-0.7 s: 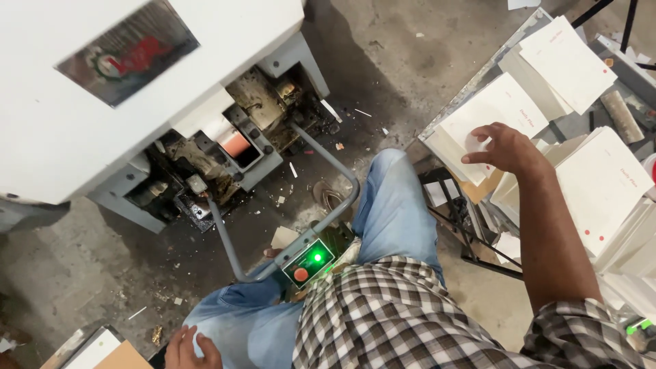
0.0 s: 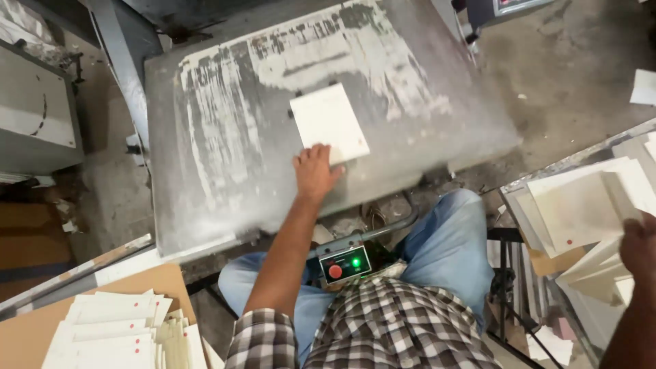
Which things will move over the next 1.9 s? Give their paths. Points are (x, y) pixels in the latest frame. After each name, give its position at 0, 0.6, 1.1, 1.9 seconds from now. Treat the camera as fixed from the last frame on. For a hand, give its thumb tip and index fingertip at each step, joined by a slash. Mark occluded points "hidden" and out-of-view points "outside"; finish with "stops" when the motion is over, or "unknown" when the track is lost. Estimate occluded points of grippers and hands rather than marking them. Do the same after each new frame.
white card with red print: (329, 124) (261, 138) (38, 356) (98, 366)
white card with red print: (582, 211) (406, 136) (339, 136) (338, 138)
left hand: (339, 164)/(328, 143) (217, 153)/(214, 159) outside (156, 359)/(149, 359)
right hand: (625, 221)/(623, 217) (439, 165)/(432, 152) (367, 168)/(352, 156) (361, 173)/(350, 156)

